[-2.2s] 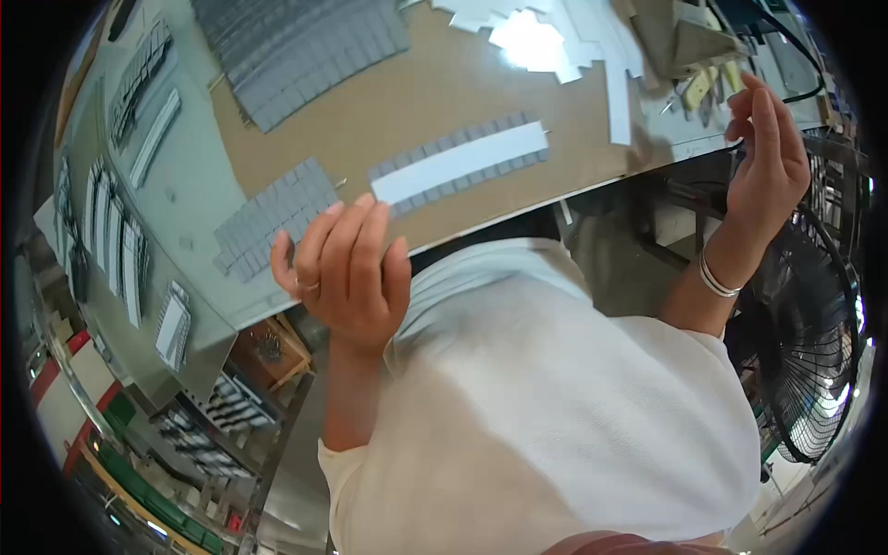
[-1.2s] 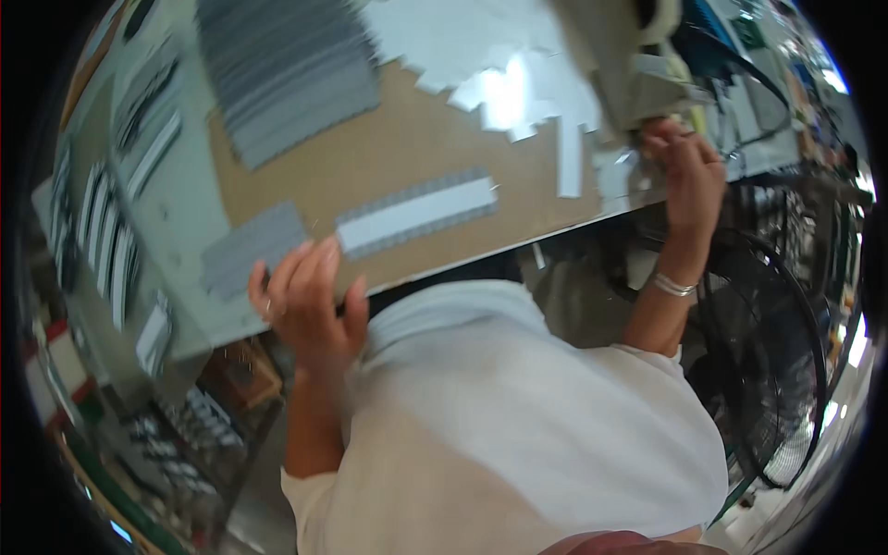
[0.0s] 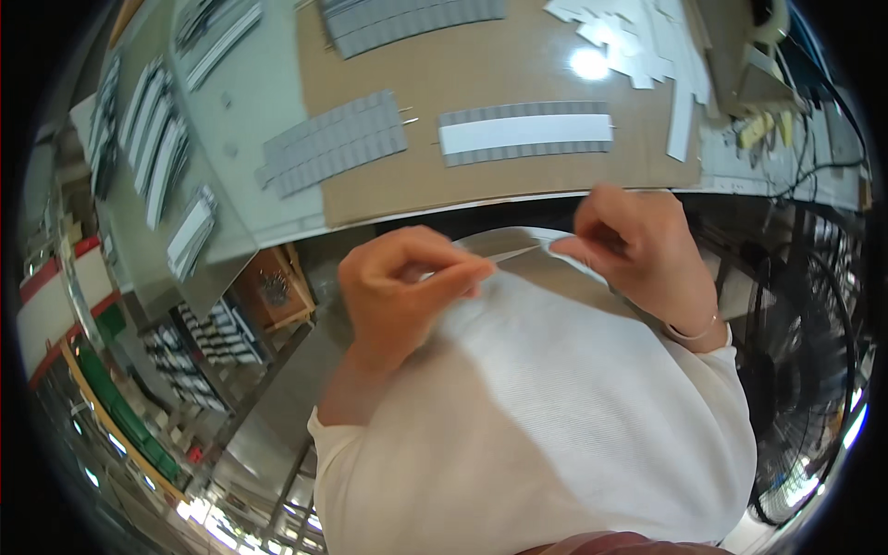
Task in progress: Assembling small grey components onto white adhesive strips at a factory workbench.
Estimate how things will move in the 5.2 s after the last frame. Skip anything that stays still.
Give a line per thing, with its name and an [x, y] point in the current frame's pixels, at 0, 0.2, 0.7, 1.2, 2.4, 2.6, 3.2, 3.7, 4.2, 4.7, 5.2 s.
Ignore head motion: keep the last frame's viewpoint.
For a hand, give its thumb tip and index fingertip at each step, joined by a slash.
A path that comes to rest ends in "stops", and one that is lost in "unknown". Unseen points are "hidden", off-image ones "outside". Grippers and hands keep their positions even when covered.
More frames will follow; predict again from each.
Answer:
grey segmented strip with white backing: [526, 133] [526, 133] [526, 133] [526, 133] [526, 133] [526, 133] [526, 133] [493, 207] [190, 229] stops
white paper strip: [681, 111] [681, 111] [681, 111] [681, 111] [681, 111] [681, 111] [681, 111] [681, 111] [688, 96] [695, 81] [701, 65]
piece of clear tape: [518, 253] [533, 252] [551, 188] [523, 142] [545, 140] [531, 140] hidden hidden hidden hidden hidden
left hand: [482, 265]/[467, 267] [469, 263]/[457, 265] [461, 223]/[463, 216] [440, 157]/[434, 156] [485, 199]/[486, 156] [457, 198]/[453, 161] [466, 203]/[454, 173] [459, 234]/[464, 216] [171, 265]/[176, 256] [160, 281]/[154, 274] [412, 148]/[408, 96]
right hand: [566, 243]/[609, 242] [589, 264]/[598, 239] [626, 156]/[638, 145] [597, 135]/[613, 133] [611, 217]/[611, 139] [612, 208]/[609, 137] [620, 209]/[624, 131] [589, 239]/[596, 162] [751, 178]/[750, 153] [791, 157]/[782, 134] [757, 160]/[743, 121]

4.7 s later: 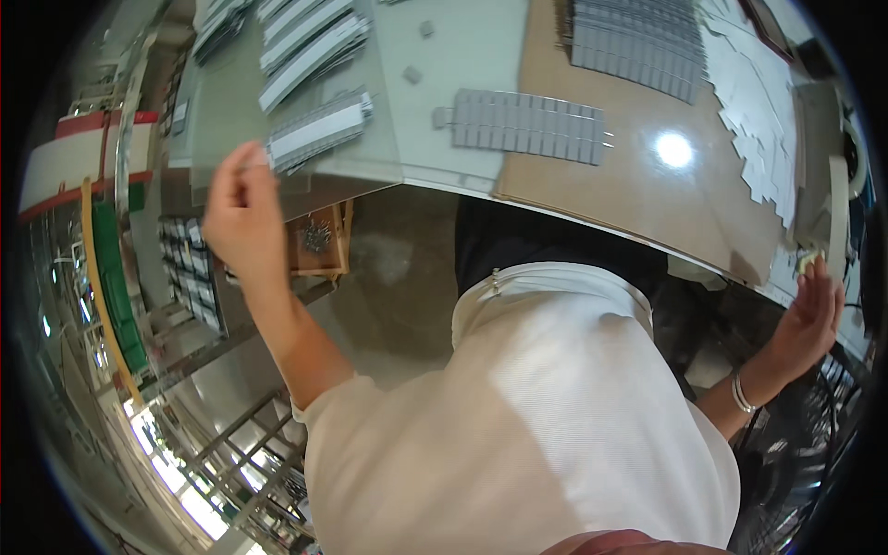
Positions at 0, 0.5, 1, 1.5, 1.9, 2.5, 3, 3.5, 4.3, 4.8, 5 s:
grey segmented strip: [529, 130] [529, 130] [565, 134] [672, 182] [666, 187] [675, 193] stops
white paper strip: [789, 206] [799, 203] [789, 192] [805, 206] [824, 240] [749, 208] [678, 193] stops
left hand: [260, 153]/[252, 145] [593, 165]/[617, 124] [586, 159]/[610, 98] [668, 201]/[713, 157] [696, 249]/[722, 224] [594, 212]/[607, 197] [597, 212]/[605, 199] [598, 210]/[612, 184] [587, 213]/[594, 169] [650, 269]/[680, 240] [650, 302]/[679, 271]
right hand: [829, 292]/[828, 273] [808, 283]/[809, 252] [801, 271]/[800, 241] [807, 280]/[802, 244] [813, 294]/[810, 266] [792, 252]/[785, 228] [733, 214]/[726, 201] [733, 224]/[728, 206] [827, 294]/[820, 294] [755, 303]/[753, 323] [658, 320]/[683, 330]

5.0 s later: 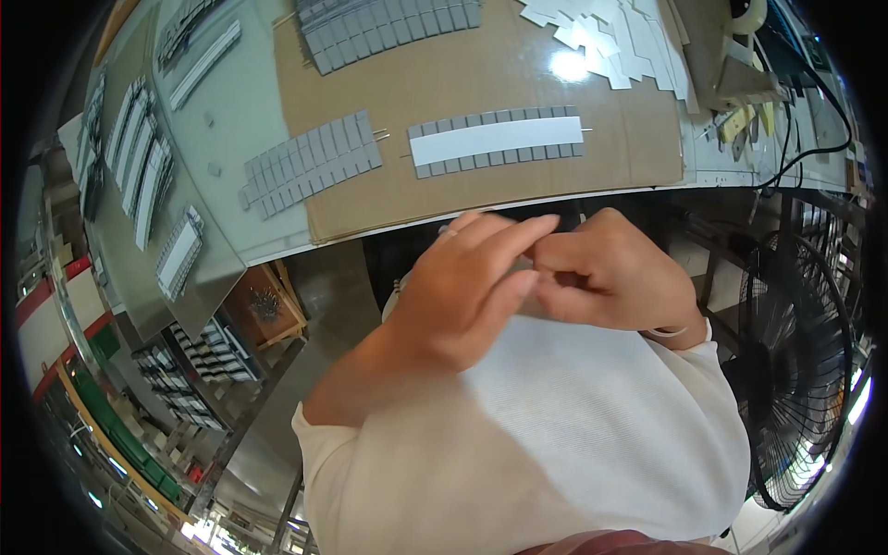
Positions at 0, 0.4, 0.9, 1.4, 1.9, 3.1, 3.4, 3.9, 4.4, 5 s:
grey segmented strip: [495, 142] [495, 142] [495, 142] [495, 142] [495, 142] [495, 142] [510, 160] [474, 207] [176, 254] [180, 251]
white paper strip: [495, 140] [495, 140] [495, 140] [495, 140] [495, 140] [495, 140] [511, 160] [473, 207] [174, 253] [180, 251]
white paper strip: hidden hidden hidden hidden hidden hidden hidden [645, 27] outside outside
piece of clear tape: [534, 266] [499, 278] [526, 235] [508, 176] [499, 149] [502, 147] hidden hidden hidden hidden
left hand: [518, 275]/[540, 225] [463, 276]/[456, 263] [451, 264]/[437, 257] [430, 198]/[418, 201] [429, 165]/[417, 169] [438, 207]/[433, 169] [444, 254]/[438, 251] [441, 241]/[436, 215] [158, 294]/[169, 287] [285, 247]/[274, 221]
right hand: [539, 289]/[578, 286] [534, 305]/[575, 296] [599, 222]/[597, 209] [584, 158]/[602, 156] [566, 139]/[582, 133] [581, 219]/[581, 135] [593, 228]/[584, 159] [648, 44]/outside [667, 3]/outside [786, 52]/[775, 21]

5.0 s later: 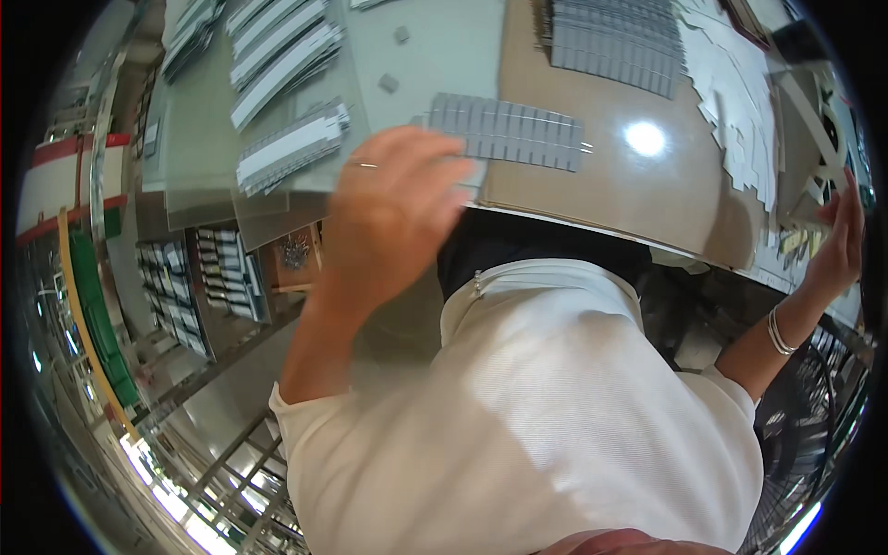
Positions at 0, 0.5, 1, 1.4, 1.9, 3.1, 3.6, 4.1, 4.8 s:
grey segmented strip: [505, 139] [505, 139] [556, 128] [609, 175] [638, 193] stops
white paper strip: [812, 122] [646, 243] [556, 221] [621, 262] [682, 269] [636, 192] [644, 193] stops
left hand: [440, 193]/[450, 162] [552, 165]/[578, 107] [533, 148]/[563, 92] [527, 148]/[548, 91] [537, 203]/[551, 177] [552, 212]/[570, 195] [562, 211]/[569, 192] [535, 210]/[545, 180] [553, 209]/[556, 174]
right hand: [845, 200]/[845, 176] [704, 253]/[708, 248] [614, 235]/[622, 228] [658, 280]/[669, 277] [707, 288]/[714, 288] [694, 200]/[684, 193] [793, 217]/[782, 202] [837, 183]/[818, 195] [810, 253]/[803, 246]

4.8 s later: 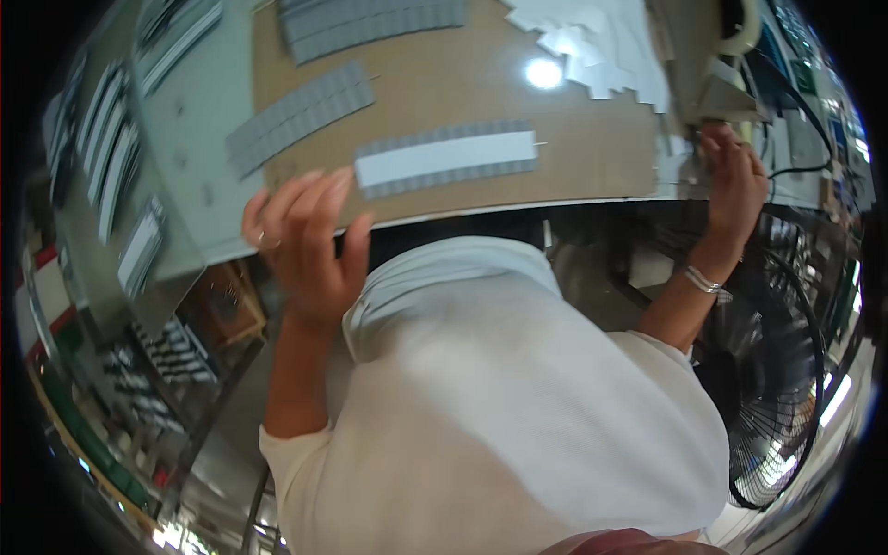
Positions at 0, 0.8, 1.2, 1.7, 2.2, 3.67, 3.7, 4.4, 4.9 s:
piece of clear tape: hidden [465, 279] [455, 255] [475, 232] [444, 168] [463, 166] [456, 166] hidden hidden
left hand: [361, 215]/[344, 180] [427, 283]/[426, 270] [415, 284]/[398, 284] [387, 267]/[386, 258] [365, 185]/[360, 187] [409, 226]/[411, 185] [400, 228]/[401, 188] [377, 229]/[366, 197] [384, 255]/[383, 248]
right hand: [735, 142]/[723, 137] [496, 300]/[532, 292] [501, 258]/[518, 237] [549, 213]/[558, 209] [517, 152]/[532, 153] [521, 246]/[525, 152] [522, 246]/[526, 152] [764, 114]/[754, 91] [531, 227]/[527, 134]

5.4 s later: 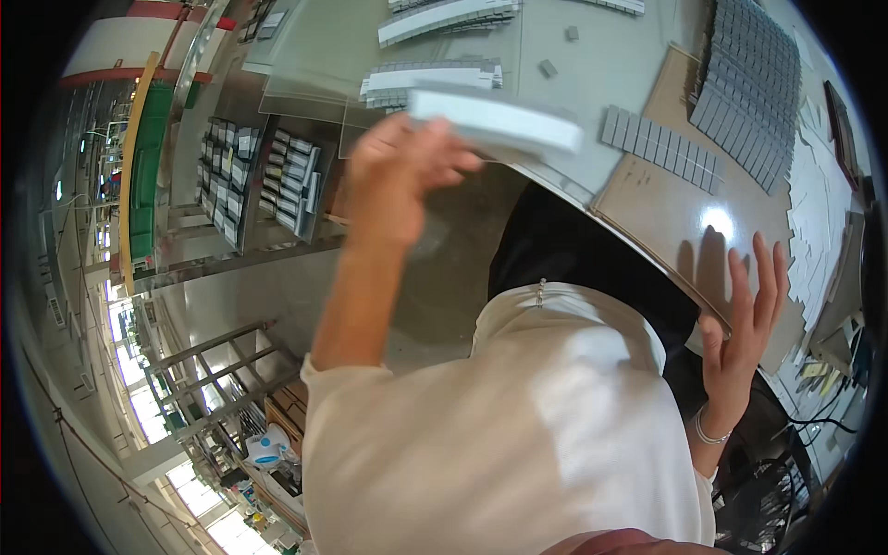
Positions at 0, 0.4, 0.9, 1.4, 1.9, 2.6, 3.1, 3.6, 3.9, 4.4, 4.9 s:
grey segmented strip: [494, 119] [436, 81] stops
grey segmented strip: [662, 148] [662, 148] [659, 145] [709, 238] [711, 248] stops
white paper strip: [494, 119] [436, 81] stops
white paper strip: hidden hidden hidden [824, 224] [846, 286] [716, 246] stops
left hand: [448, 122]/[455, 129] [346, 79]/[346, 90] [637, 214]/[667, 179] [665, 300]/[704, 271] [633, 243]/[655, 214] [645, 236]/[656, 227] [646, 236]/[654, 224] [623, 227]/[638, 197] [630, 234]/[640, 197] [663, 261]/[683, 235] [649, 321]/[660, 314]
right hand: [699, 317]/[731, 249] [715, 269]/[739, 226] [793, 283]/[799, 269] [827, 249]/[829, 247] [843, 342]/[851, 317] [755, 279]/[749, 264] [838, 351]/[832, 315] unknown

